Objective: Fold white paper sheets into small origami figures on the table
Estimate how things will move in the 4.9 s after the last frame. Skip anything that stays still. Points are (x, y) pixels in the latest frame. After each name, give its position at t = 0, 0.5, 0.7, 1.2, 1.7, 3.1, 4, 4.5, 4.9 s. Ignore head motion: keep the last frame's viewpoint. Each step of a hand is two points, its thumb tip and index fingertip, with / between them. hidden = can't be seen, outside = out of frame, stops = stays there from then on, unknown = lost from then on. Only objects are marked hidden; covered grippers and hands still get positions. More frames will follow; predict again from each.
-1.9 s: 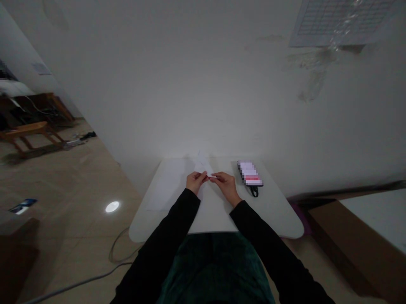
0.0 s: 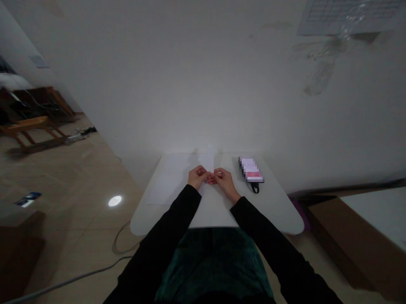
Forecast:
folded white origami paper: (207, 160) (218, 167) (216, 168) (214, 171) (213, 174) (211, 178) (213, 169) (212, 169) (211, 164)
left hand: (211, 173)/(206, 172) (212, 170)/(210, 172) (210, 169)/(207, 178) (211, 170)/(206, 178) (215, 174)/(213, 176) (214, 180)/(213, 180) (206, 167)/(207, 172) (206, 166)/(206, 165) (200, 161)/(202, 161)
right hand: (212, 173)/(214, 173) (206, 177)/(208, 184) (204, 182)/(208, 190) (220, 167)/(220, 167) (220, 174)/(220, 173) (220, 179)/(219, 181) (223, 172)/(221, 174) stops

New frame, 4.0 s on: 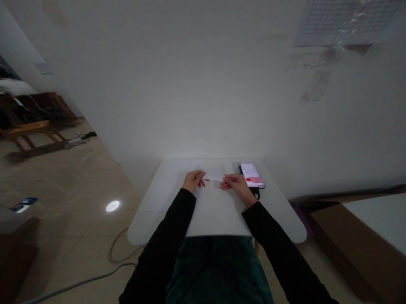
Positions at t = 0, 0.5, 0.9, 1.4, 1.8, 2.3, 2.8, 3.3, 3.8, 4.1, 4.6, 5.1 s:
left hand: (207, 173)/(207, 178) (206, 172)/(206, 171) (200, 168)/(202, 167) (193, 165)/(193, 160) (197, 166)/(193, 160) (205, 170)/(205, 169) (211, 174)/(211, 170) (214, 176)/(213, 170) (213, 175)/(213, 169) (212, 175)/(212, 168) (215, 180)/(213, 170) (212, 176)/(212, 169)
right hand: (223, 179)/(222, 181) (222, 178)/(221, 180) (223, 177)/(221, 182) (218, 177)/(218, 183) (218, 177)/(218, 181) (213, 182)/(210, 184) (212, 182)/(210, 175) stops

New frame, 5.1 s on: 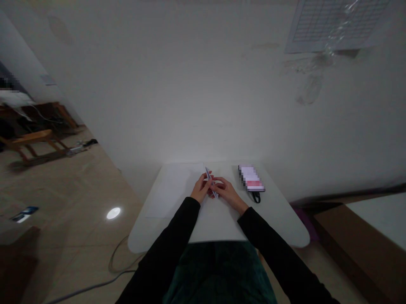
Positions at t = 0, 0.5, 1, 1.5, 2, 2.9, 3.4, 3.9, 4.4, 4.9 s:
left hand: (212, 180)/(212, 173) (210, 187)/(213, 171) (210, 183)/(210, 175) (208, 179)/(208, 182) (206, 177)/(208, 177) (213, 181)/(214, 179) (211, 181)/(211, 182) (212, 180)/(206, 175) (215, 183)/(211, 181) (216, 186)/(211, 177)
right hand: (212, 187)/(212, 180) (214, 187)/(213, 180) (219, 189)/(215, 179) (218, 185)/(221, 179) (213, 190)/(213, 180) (221, 178)/(221, 179) (220, 179)/(221, 182) (218, 181)/(217, 183) (211, 191)/(212, 194) (215, 184)/(216, 179)

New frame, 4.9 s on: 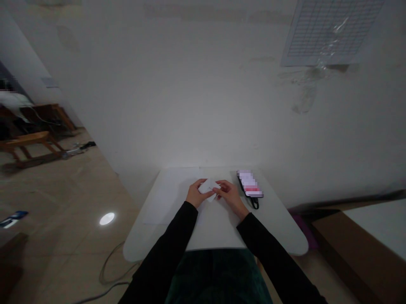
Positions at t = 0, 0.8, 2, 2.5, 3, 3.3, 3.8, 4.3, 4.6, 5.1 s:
left hand: (215, 192)/(210, 182) (205, 182)/(205, 179) (213, 187)/(208, 180) (210, 185)/(210, 188) (206, 182)/(203, 179) (206, 182)/(206, 186) (206, 183)/(205, 180) (203, 181)/(202, 183) (204, 181)/(203, 182) (209, 186)/(209, 178)
right hand: (214, 189)/(215, 185) (217, 187)/(214, 187) (217, 185)/(215, 190) (216, 186)/(216, 191) (213, 192)/(212, 194) (213, 190)/(212, 188) (217, 190)/(212, 188) (212, 194)/(209, 191) (211, 195)/(209, 192) (215, 190)/(213, 188)

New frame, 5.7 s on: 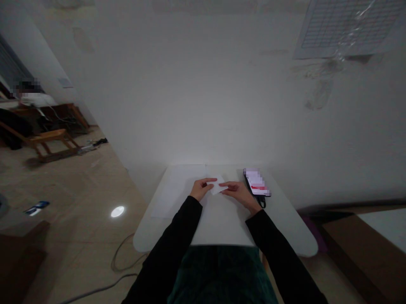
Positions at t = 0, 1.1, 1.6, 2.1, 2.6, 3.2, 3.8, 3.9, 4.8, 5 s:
left hand: (214, 186)/(216, 180) (219, 187)/(220, 184) (217, 183)/(216, 185) (215, 181)/(207, 184) (217, 183)/(214, 179) (217, 182)/(215, 181) (219, 188)/(217, 186) (219, 188)/(217, 186) (217, 184)/(214, 181) (217, 184)/(215, 181)
right hand: (223, 193)/(219, 185) (226, 184)/(224, 184) (225, 183)/(225, 185) (225, 182)/(226, 184) (229, 180)/(232, 180) (224, 184)/(225, 181) (222, 187)/(221, 183) (221, 187)/(221, 183) (225, 184)/(227, 180) (225, 183)/(228, 180)

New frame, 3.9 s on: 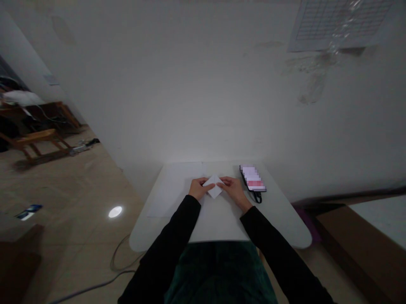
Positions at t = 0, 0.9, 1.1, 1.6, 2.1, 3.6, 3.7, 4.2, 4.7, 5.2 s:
left hand: (216, 185)/(214, 183) (213, 182)/(210, 178) (213, 182)/(211, 179) (210, 178)/(210, 177) (210, 177)/(207, 173) (215, 184)/(214, 183) (214, 183)/(213, 183) (213, 181)/(209, 183) (214, 182)/(205, 184) (212, 181)/(203, 183)
right hand: (218, 184)/(217, 180) (221, 181)/(223, 177) (221, 180)/(224, 177) (220, 181)/(230, 181) (214, 188)/(216, 184) (222, 183)/(224, 182) stops

